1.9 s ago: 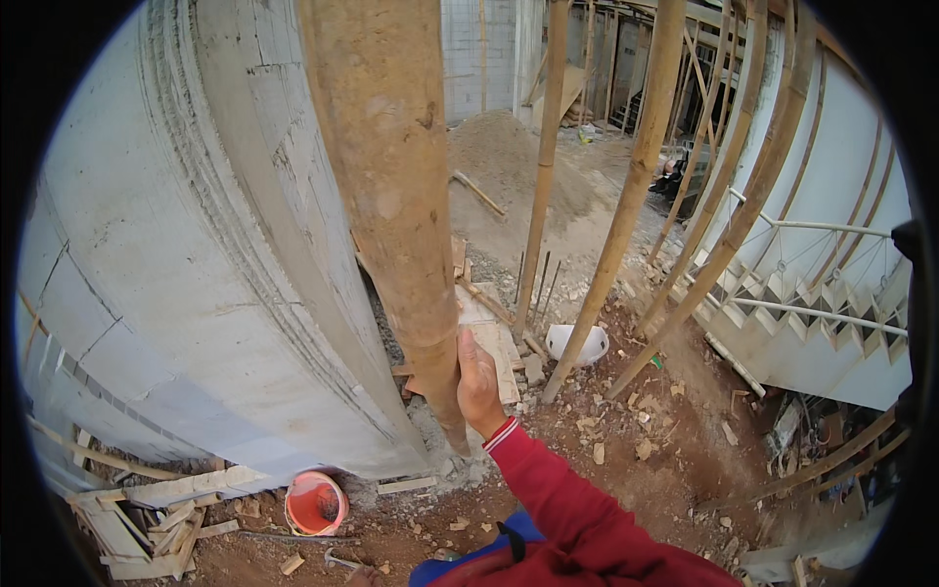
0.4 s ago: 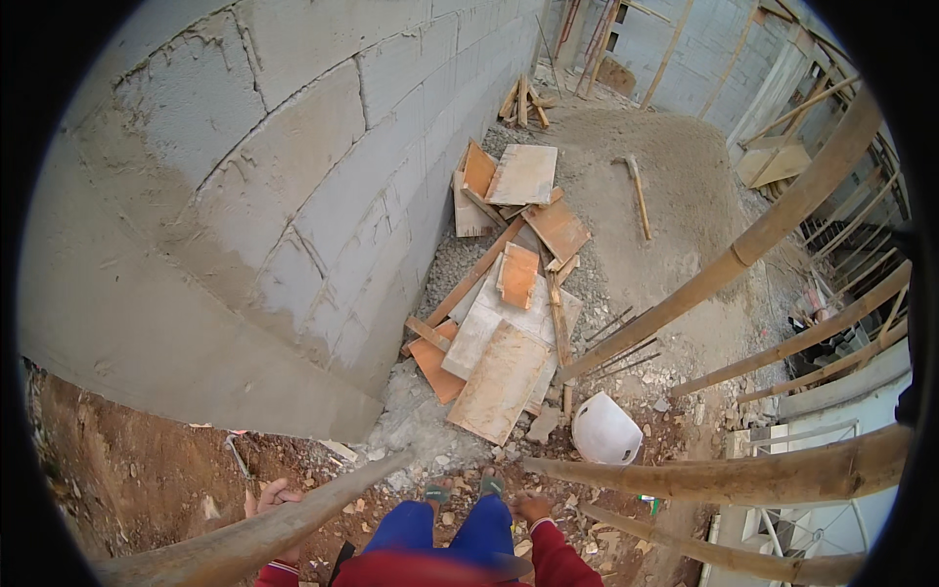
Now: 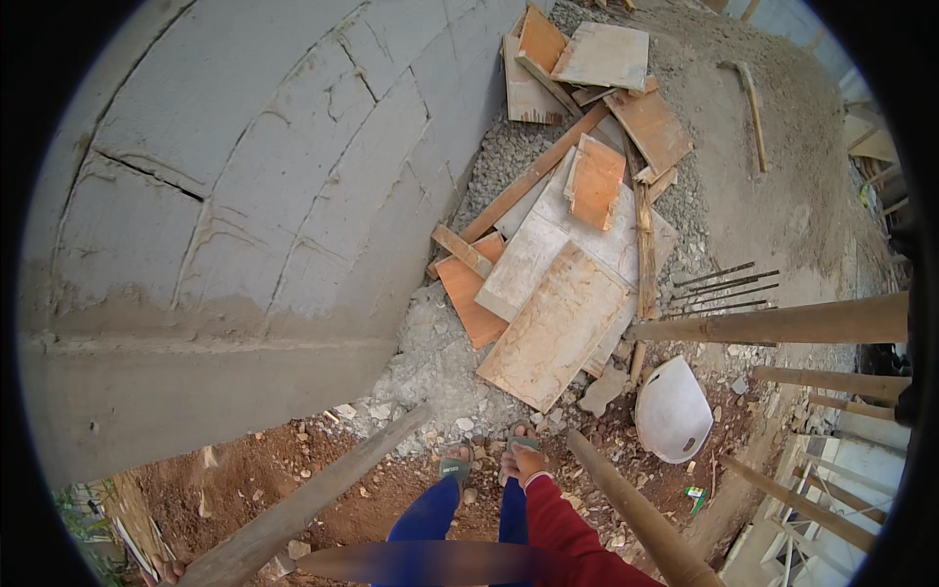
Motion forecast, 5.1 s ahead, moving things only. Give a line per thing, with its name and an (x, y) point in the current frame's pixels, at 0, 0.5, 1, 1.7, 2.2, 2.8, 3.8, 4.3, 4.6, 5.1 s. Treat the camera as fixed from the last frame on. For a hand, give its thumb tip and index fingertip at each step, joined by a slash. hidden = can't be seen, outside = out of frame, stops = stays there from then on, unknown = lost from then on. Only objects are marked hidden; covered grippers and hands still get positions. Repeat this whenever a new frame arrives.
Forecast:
stained rectangular plywood board: (555, 326) (554, 327) (555, 336) (532, 461) (410, 576) outside (160, 539) (163, 472) (186, 454) (191, 450)
claw hammer with grey handle: (232, 400) (232, 400) (232, 400) (232, 400) (232, 400) (232, 400) (232, 400) (232, 400) (232, 400) (252, 387)
left hand: (182, 539)/(199, 516) (443, 445)/(461, 445) (408, 459)/(431, 457) (170, 572)/(179, 543) outside outside (192, 564)/(194, 557) (183, 490)/(181, 483) (199, 467)/(197, 462) (216, 478)/(216, 473)
right hand: (514, 443)/(510, 445) (529, 400)/(521, 402) (550, 406)/(545, 400) (562, 476)/(562, 476) outside/(424, 581) outside (237, 495)/(251, 496) (227, 414)/(231, 415) (235, 395)/(239, 395) (258, 394)/(262, 387)

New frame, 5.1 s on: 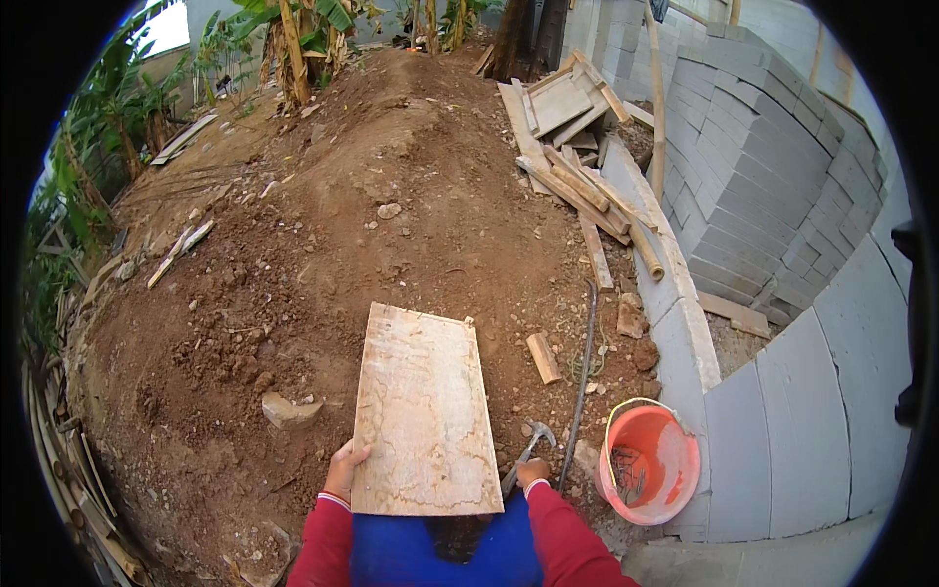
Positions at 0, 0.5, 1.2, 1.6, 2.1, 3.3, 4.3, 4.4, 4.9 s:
stained rectangular plywood board: (424, 411) (428, 408) (432, 411) (445, 414) (457, 410) (301, 354) (295, 454) stops
claw hammer with grey handle: (525, 455) (542, 452) (495, 493) (490, 500) (510, 511) (495, 503) (402, 479) (353, 496) (515, 499)
left hand: (369, 449)/(374, 438) (377, 453)/(379, 442) (389, 449)/(396, 450) (411, 455)/(415, 457) (437, 463)/(441, 460) (354, 431)/(352, 421) (256, 480)/(260, 448) (261, 480)/(261, 451) (287, 470)/(263, 446)
right hand: (515, 463)/(524, 464) (532, 458)/(535, 457) (494, 521)/(513, 494) (499, 523)/(513, 496) (508, 534)/(515, 518) (478, 532)/(473, 509) (391, 513)/(398, 471) (356, 521)/(357, 492) (496, 542)/(512, 493)

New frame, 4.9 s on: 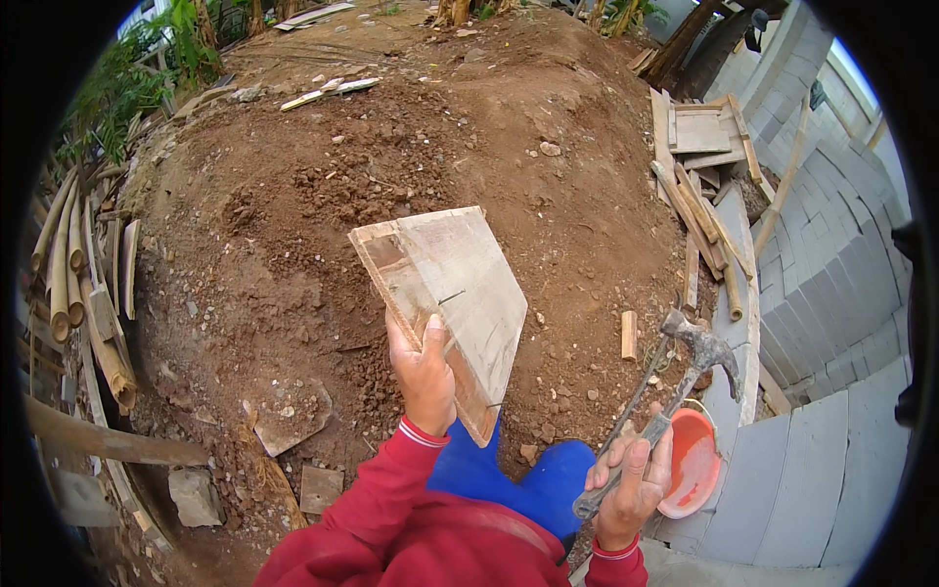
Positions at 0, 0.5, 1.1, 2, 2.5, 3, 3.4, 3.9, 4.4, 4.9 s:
stained rectangular plywood board: (452, 308) (467, 314) (488, 321) (485, 337) (478, 337) (483, 340) (480, 342) (478, 342) (493, 329) (493, 329)
claw hammer with grey handle: (673, 404) (601, 436) (557, 432) (511, 344) (505, 332) (481, 335) (473, 334) (506, 314) (542, 341) (558, 372)
thin dark nail: (450, 296) (450, 296) (450, 296) (432, 345) (400, 346) (412, 333) (419, 330) (436, 321) (479, 355) hidden
left hand: (435, 319)/(409, 287) (440, 327)/(417, 300) (455, 340)/(433, 316) (436, 362)/(420, 353) (436, 363)/(402, 355) (455, 379)/(447, 360) (455, 378)/(444, 357) (454, 378)/(444, 357) (474, 367)/(475, 364) (681, 399)/(682, 379)
right hand: (640, 442)/(648, 408) (571, 468)/(575, 445) (559, 462)/(559, 441) (539, 351)/(543, 353) (549, 316)/(550, 309) (476, 298)/(492, 295) (470, 287)/(482, 287) (531, 259)/(543, 267) (585, 297)/(593, 307) (589, 384)/(588, 392)

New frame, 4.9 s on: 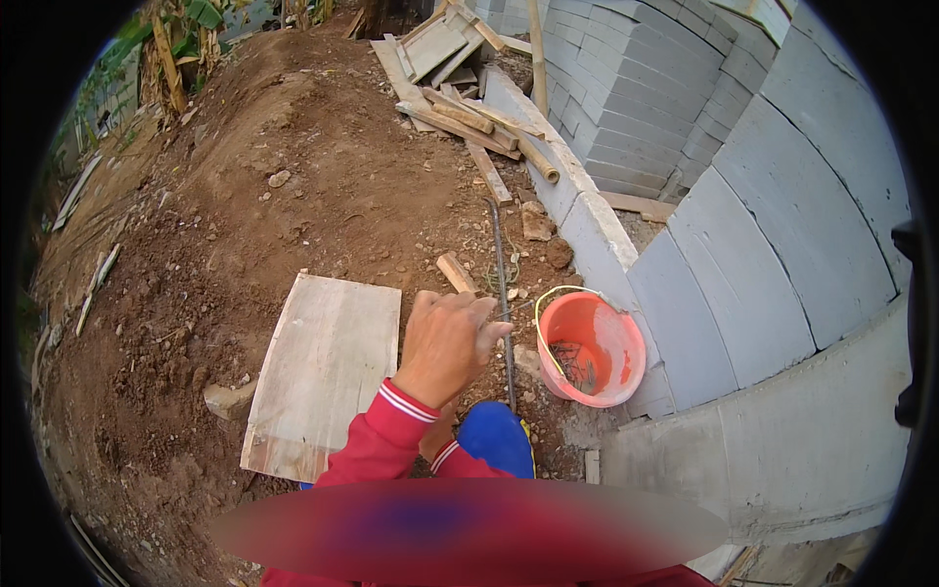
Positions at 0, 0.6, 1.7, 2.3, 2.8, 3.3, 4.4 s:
stained rectangular plywood board: (326, 374) (329, 382) (327, 381) (330, 265) (393, 400) (385, 418) (387, 408)
claw hammer with grey handle: (378, 389) (420, 408) (521, 408) (572, 426) (436, 402) (315, 373) (383, 369)
left hand: (498, 333)/(486, 311) (336, 497)/(335, 456) (317, 474)/(328, 442) (268, 303)/(259, 301) (327, 433)/(341, 433) (333, 449)/(325, 458) (324, 412)/(330, 406)
right hand: (412, 378)/(420, 383) (447, 354)/(447, 373) (571, 352)/(559, 372) (651, 376)/(629, 397) (468, 346)/(473, 357) (283, 327)/(312, 333) (408, 306)/(415, 329)

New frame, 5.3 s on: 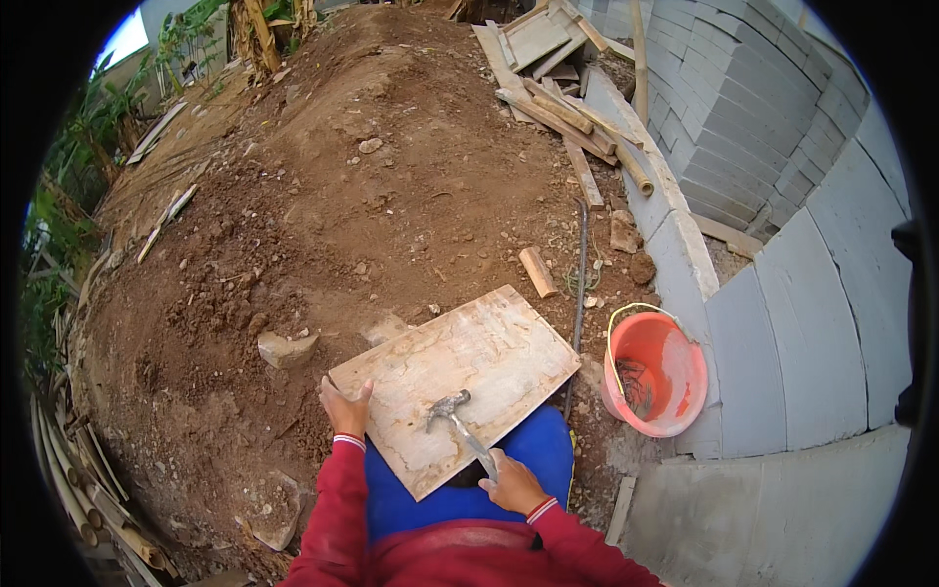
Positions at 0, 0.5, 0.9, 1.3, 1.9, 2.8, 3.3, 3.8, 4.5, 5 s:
stained rectangular plywood board: (452, 384) (404, 403) (386, 417) stops
claw hammer with grey handle: (468, 434) (547, 391) (530, 351) (519, 380) (509, 383) (531, 355) (492, 358) (503, 355) (493, 347) (497, 333)
left hand: (365, 382)/(334, 373) (307, 392)/(302, 384) (283, 409)/(276, 399) (283, 408)/(275, 400) (285, 406)/(278, 398) (288, 407)/(278, 398) stops
right hand: (479, 480)/(490, 454) (543, 407)/(536, 410) (529, 378)/(522, 386) (519, 397)/(523, 396) (512, 401)/(514, 406) (519, 368)/(509, 371) (494, 368)/(486, 375) (490, 366)/(483, 373) (491, 355)/(483, 364) (482, 339)/(475, 344)

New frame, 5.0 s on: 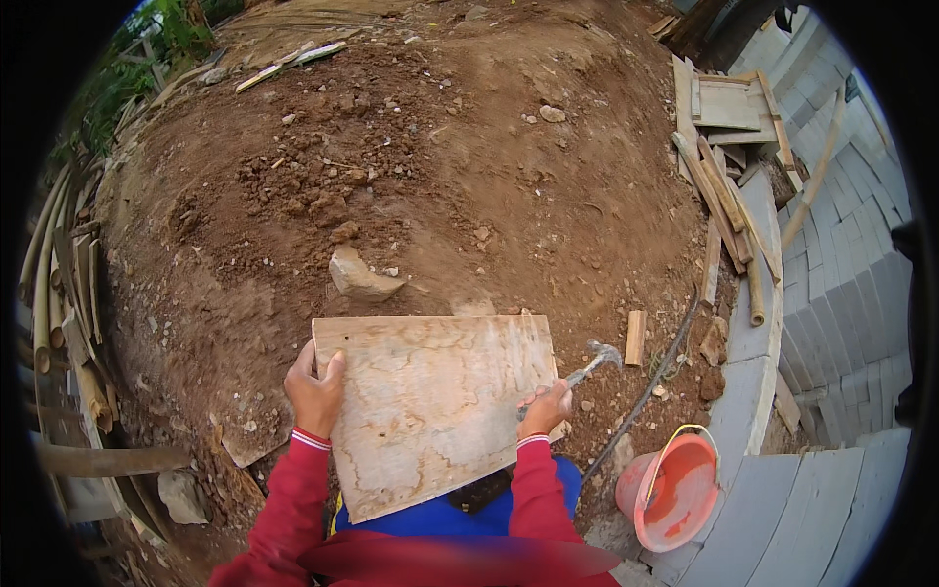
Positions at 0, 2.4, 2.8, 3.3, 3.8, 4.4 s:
stained rectangular plywood board: (436, 406) (482, 391) (479, 392) (479, 406) stops
claw hammer with grey handle: (575, 377) (599, 353) (605, 362) (596, 437) (610, 405) (606, 408)
left hand: (338, 357)/(330, 337) (509, 406)/(512, 378) (510, 408)/(514, 380) (529, 379)/(533, 367) (527, 406)/(530, 387) (529, 405)/(534, 386)
right hand: (560, 374)/(548, 374) (642, 302)/(638, 316) (649, 340)/(643, 350) (658, 411)/(648, 431) (657, 370)/(653, 381) (648, 391)/(641, 404)

